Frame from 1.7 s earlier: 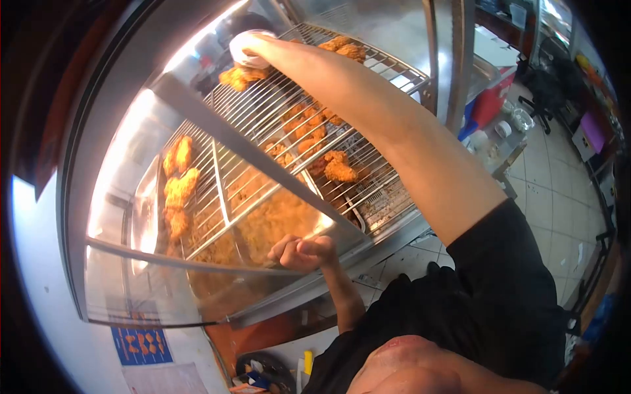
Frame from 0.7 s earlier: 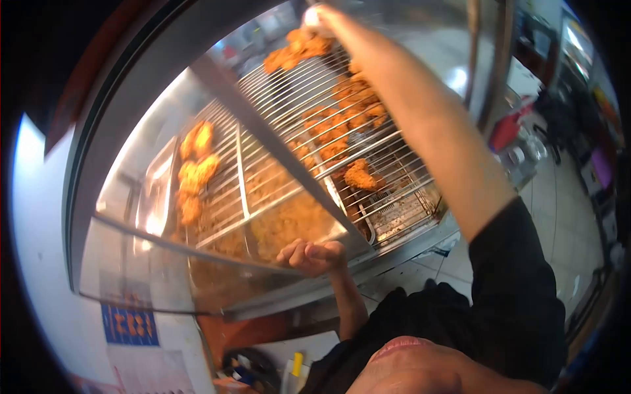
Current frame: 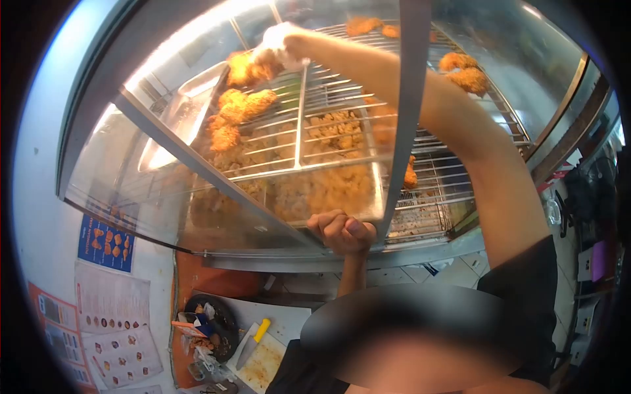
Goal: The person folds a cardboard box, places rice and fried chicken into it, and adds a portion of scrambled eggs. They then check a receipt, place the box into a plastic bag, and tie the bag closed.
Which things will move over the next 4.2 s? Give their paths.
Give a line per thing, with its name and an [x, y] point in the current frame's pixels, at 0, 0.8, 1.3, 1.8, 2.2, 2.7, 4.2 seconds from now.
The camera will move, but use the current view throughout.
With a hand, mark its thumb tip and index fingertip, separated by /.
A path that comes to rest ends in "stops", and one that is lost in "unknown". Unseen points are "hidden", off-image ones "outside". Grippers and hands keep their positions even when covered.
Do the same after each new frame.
breaded fried chicken fillet: [260, 67] [515, 153] [564, 250] [570, 250] [575, 259] [574, 273] [393, 341]
breaded fried chicken fillet: [242, 69] [495, 122] [562, 278] [568, 274] [571, 280] [569, 291] [404, 343]
sliding glass door: [286, 138] [283, 152] hidden hidden hidden hidden hidden
left hand: [350, 217]/[347, 216] [357, 225]/[331, 205] unknown
right hand: [261, 63]/[264, 64] [534, 172]/[542, 139] [559, 272]/[554, 230] [558, 267]/[559, 236] [573, 273]/[566, 247] [572, 287]/[569, 260] [403, 336]/[408, 333]

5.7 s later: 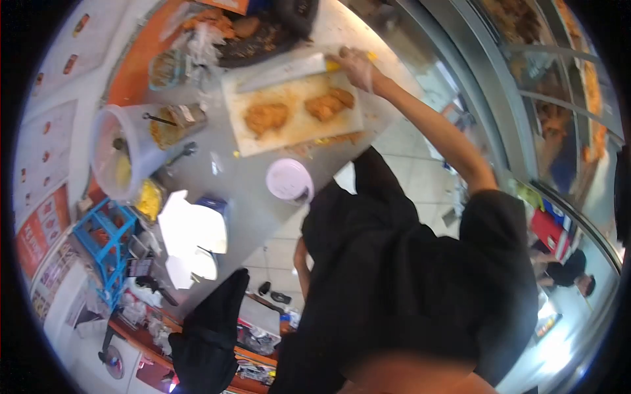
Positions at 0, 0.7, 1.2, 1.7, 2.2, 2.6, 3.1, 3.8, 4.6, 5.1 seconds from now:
breaded fried chicken fillet: [266, 117] [266, 117] [266, 117] [266, 117] [266, 117] [266, 117] [266, 117] [266, 117] [256, 125] [217, 183]
yellow-handled knife: [306, 68] [351, 100] [345, 95] [329, 104] [323, 114] [310, 118] [281, 121] [263, 133] [263, 84] [263, 84]
left hand: [309, 237]/[309, 232] [346, 45]/[342, 42] [350, 52]/[344, 49] [335, 55]/[328, 49] [327, 67]/[321, 61] [314, 66]/[309, 64] [282, 58]/[280, 58] [245, 78]/[243, 74] [219, 221]/[225, 214] [253, 273]/[258, 265]
right hand: [349, 55]/[336, 49] [372, 115]/[375, 113] [367, 115]/[369, 114] [351, 121]/[357, 121] [338, 137]/[343, 133] [334, 146]/[336, 138] [307, 142]/[309, 135] [294, 151]/[290, 132] [247, 135]/[252, 104] [211, 195]/[205, 197]

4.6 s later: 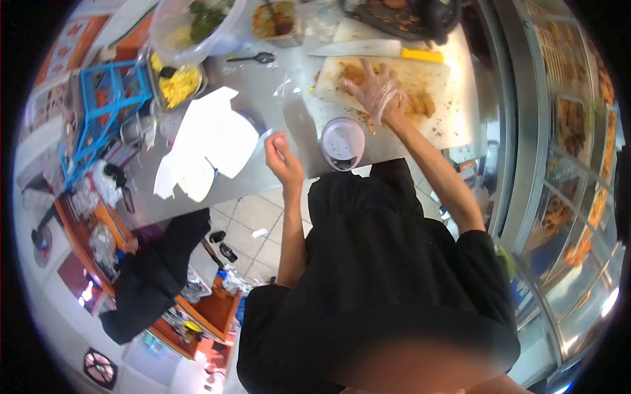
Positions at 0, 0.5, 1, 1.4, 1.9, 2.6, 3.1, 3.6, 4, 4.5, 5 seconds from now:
breaded fried chicken fillet: [355, 78] [284, 103] [236, 128] [236, 128] [236, 128] [274, 116] [252, 153] hidden hidden hidden [191, 168]
breaded fried chicken fillet: [418, 104] [418, 104] [418, 104] [402, 109] [195, 192] [198, 170] [165, 183] hidden hidden hidden [163, 179]
cardboard meal box with rice: [227, 138] [227, 138] [227, 138] [227, 138] [227, 138] [266, 129] [243, 165] [217, 156] [211, 151] [197, 164] [185, 174]
cardboard meal box with rice: [191, 177] [191, 177] [191, 177] [191, 177] [197, 183] [192, 177] [157, 188] [150, 182] stops
left hand: [279, 137]/[285, 134] [260, 212]/[268, 206] [257, 217]/[265, 212] [234, 223]/[244, 216] [186, 197]/[183, 197] [184, 188]/[180, 184] [156, 191]/[156, 188] [153, 196]/[151, 184] [134, 199]/[137, 197] [139, 207]/[141, 206] [143, 277]/[144, 274]
right hand: [348, 80]/[368, 59] [275, 110]/[270, 107] [354, 96]/[369, 79] [392, 95]/[409, 96] [196, 192]/[190, 187] [269, 106]/[279, 97] [251, 151]/[256, 141] [239, 181]/[242, 171] [239, 187]/[242, 177] [207, 168]/[205, 156] [179, 65]/[177, 54]

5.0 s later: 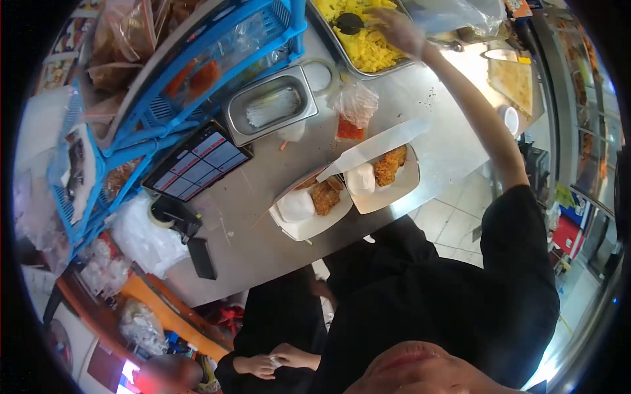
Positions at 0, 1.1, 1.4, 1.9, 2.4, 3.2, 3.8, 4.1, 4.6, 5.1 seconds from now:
black serving scoop: [349, 23] [369, 33] [370, 47] [385, 37] [417, 163] [438, 87] [379, 44] [386, 40] [407, 41] [331, 203]
portion of scrambled eggs: hidden hidden hidden [379, 42] [409, 167] [398, 177] stops
left hand: [277, 365]/[275, 361] [316, 328]/[316, 327] [312, 321]/[306, 321] [291, 291]/[287, 288] [282, 275]/[279, 272] [275, 281]/[282, 277] [320, 312]/[321, 307] [330, 298]/[331, 294] [325, 271]/[326, 265] [315, 246]/[315, 240]
right hand: [385, 19]/[379, 6] [364, 41]/[357, 19] [374, 58]/[366, 32] [380, 40]/[390, 44] [417, 169]/[421, 152] [440, 101]/[442, 80] [380, 55]/[384, 36] [382, 40]/[381, 30] [413, 38]/[405, 39] [335, 226]/[330, 202]

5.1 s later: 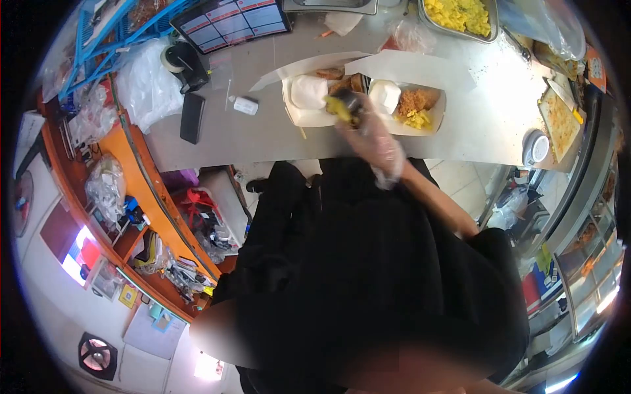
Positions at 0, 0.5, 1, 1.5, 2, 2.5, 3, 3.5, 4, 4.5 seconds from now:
black serving scoop: [344, 102] [320, 104] outside stops
portion of scrambled eggs: [337, 109] [313, 115] stops
white paper receipt: [246, 105] [246, 105] [246, 105] [238, 135] [232, 148] [578, 158] [599, 147] [563, 155] [520, 190] [546, 145]
left hand: [304, 154]/[306, 148] [293, 188]/[295, 182] [246, 101]/[238, 101] [260, 129]/[236, 120] [224, 132]/[225, 130] [528, 96]/[515, 96] [538, 112]/[517, 95] [545, 125]/[538, 90] [453, 124]/[426, 92] [492, 156]/[474, 98]
right hand: [340, 120]/[347, 94] [339, 123]/[333, 91] [478, 8]/[491, 3] [517, 118]/[527, 113] [553, 130]/[543, 126] [549, 148]/[550, 124] [567, 128]/[570, 122] [532, 142]/[532, 135] [492, 182]/[483, 160] [519, 166]/[504, 145]

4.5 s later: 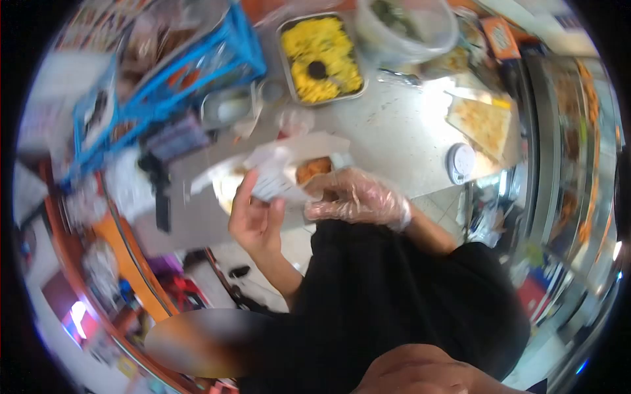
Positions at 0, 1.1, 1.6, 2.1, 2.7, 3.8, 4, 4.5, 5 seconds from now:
white paper receipt: [274, 177] [376, 90] [365, 95] [249, 176] [206, 276] [185, 312] [187, 304] [142, 345] [115, 304]
green leaves: hidden [375, 41] [404, 29] [391, 47] [296, 190] [246, 169] stops
left hand: [286, 200]/[255, 170] [340, 147]/[297, 118] [331, 150]/[286, 122] [244, 208]/[201, 199] [219, 278]/[187, 274] [208, 298]/[180, 294] [209, 290]/[178, 285] [180, 309]/[135, 302] [145, 290]/[119, 278]
right hand: [315, 197]/[314, 186] [376, 38]/[376, 35] [410, 15]/[409, 18] [417, 59]/[415, 62] [312, 197]/[310, 192] [263, 185]/[252, 173] [318, 124]/[312, 113] outside [211, 7]/[211, 4]

